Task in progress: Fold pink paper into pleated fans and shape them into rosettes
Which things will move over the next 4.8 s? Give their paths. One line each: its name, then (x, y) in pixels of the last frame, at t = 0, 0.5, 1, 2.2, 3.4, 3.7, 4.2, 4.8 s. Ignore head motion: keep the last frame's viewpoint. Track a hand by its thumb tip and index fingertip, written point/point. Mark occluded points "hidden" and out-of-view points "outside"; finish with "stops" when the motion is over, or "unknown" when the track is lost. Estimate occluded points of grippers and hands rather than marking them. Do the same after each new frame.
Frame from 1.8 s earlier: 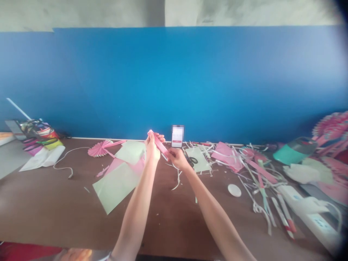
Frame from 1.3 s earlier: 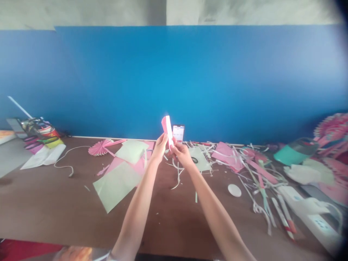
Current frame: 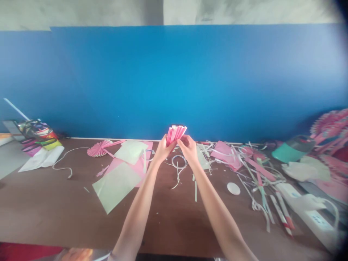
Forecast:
pink pleated paper fan: (175, 136) (175, 138) (177, 140) (175, 145) (173, 140) (170, 140) (165, 142) (168, 139)
left hand: (176, 141)/(174, 135) (174, 138)/(174, 134) (175, 138)/(177, 136) (176, 138)/(179, 138) (171, 136)/(177, 135) (168, 135)/(174, 134) (162, 133)/(164, 133) (171, 138)/(170, 133)
right hand: (178, 140)/(179, 137) (179, 141)/(179, 139) (183, 139)/(183, 141) (177, 141)/(177, 142) (171, 145)/(170, 144) (169, 149)/(169, 143) (172, 147)/(170, 145) (176, 143)/(173, 142)

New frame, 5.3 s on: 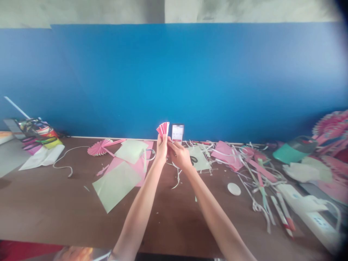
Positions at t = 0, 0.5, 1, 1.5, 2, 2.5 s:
pink pleated paper fan: (165, 138) (160, 140) (162, 150) (164, 138) (171, 149) (170, 154)
left hand: (166, 134)/(167, 136) (159, 132)/(162, 142) (147, 131)/(154, 141) (161, 132)/(168, 134) (174, 138)/(177, 136) (174, 138)/(178, 141)
right hand: (172, 149)/(166, 142) (166, 149)/(166, 150) (164, 155)/(167, 157) (168, 154)/(167, 154) (179, 141)/(178, 137) (177, 143)/(176, 136)

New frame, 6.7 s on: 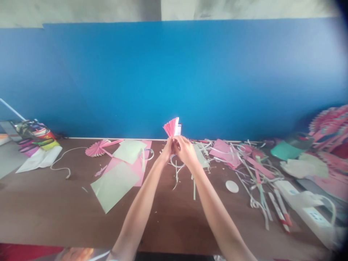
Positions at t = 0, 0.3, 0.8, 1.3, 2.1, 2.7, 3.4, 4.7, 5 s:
pink pleated paper fan: (172, 133) (181, 139) (174, 142) (171, 151) (174, 153) (174, 154) (169, 149) (167, 144) (170, 142)
left hand: (175, 138)/(179, 142) (179, 152)/(178, 152) (171, 142)/(171, 142) (168, 135)/(173, 141) (173, 136)/(180, 140) (176, 136)/(181, 142) (164, 134)/(169, 141) (165, 134)/(165, 133) (168, 133)/(175, 133)
right hand: (176, 143)/(171, 140) (176, 145)/(173, 144) (177, 143)/(177, 147) (176, 141)/(174, 142) (178, 141)/(176, 133) (179, 141)/(178, 128) (182, 141)/(174, 137) (173, 145)/(169, 142) (174, 144)/(169, 141)

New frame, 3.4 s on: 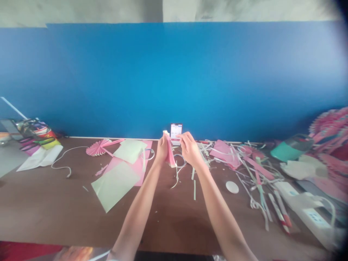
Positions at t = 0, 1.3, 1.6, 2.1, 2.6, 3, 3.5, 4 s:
pink pleated paper fan: (170, 149) (168, 144) (171, 142) (171, 140) (171, 142) (168, 144) (173, 137) (176, 144)
left hand: (165, 134)/(170, 142) (166, 134)/(166, 133) (170, 134)/(176, 133) (169, 134)/(168, 131) (170, 136)/(169, 134) (170, 135)/(169, 134) (165, 134)/(165, 133) (169, 141)/(171, 140)
right hand: (183, 141)/(175, 138) (174, 145)/(170, 142) (175, 145)/(170, 141) (180, 142)/(176, 137) (181, 141)/(176, 138) (179, 149)/(168, 143) (187, 141)/(179, 135) (192, 140)/(183, 138)

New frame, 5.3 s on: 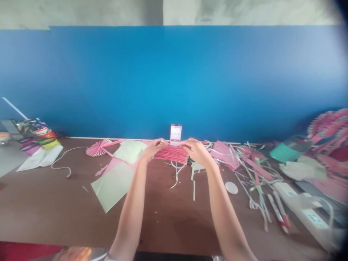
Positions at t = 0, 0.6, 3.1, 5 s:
pink pleated paper fan: (172, 153) (175, 143) stops
left hand: (166, 144)/(166, 143) (168, 139)/(166, 133) unknown
right hand: (185, 147)/(178, 145) (190, 139)/(188, 137) (182, 140)/(182, 138) (181, 144)/(177, 135)

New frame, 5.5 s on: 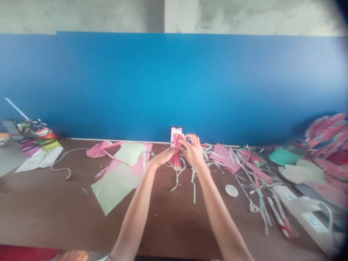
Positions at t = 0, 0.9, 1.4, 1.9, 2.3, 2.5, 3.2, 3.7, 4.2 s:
pink pleated paper fan: (177, 150) (177, 143) (177, 143) (174, 139) (170, 137) (169, 137) (171, 136) (173, 139) (174, 140)
left hand: (179, 149)/(184, 150) (178, 143)/(182, 147) (177, 144)/(180, 149) (173, 139)/(176, 140) (168, 138)/(169, 136) (166, 138)/(165, 136) (172, 139)/(172, 135) (175, 143)/(177, 140) (175, 144)/(176, 144)

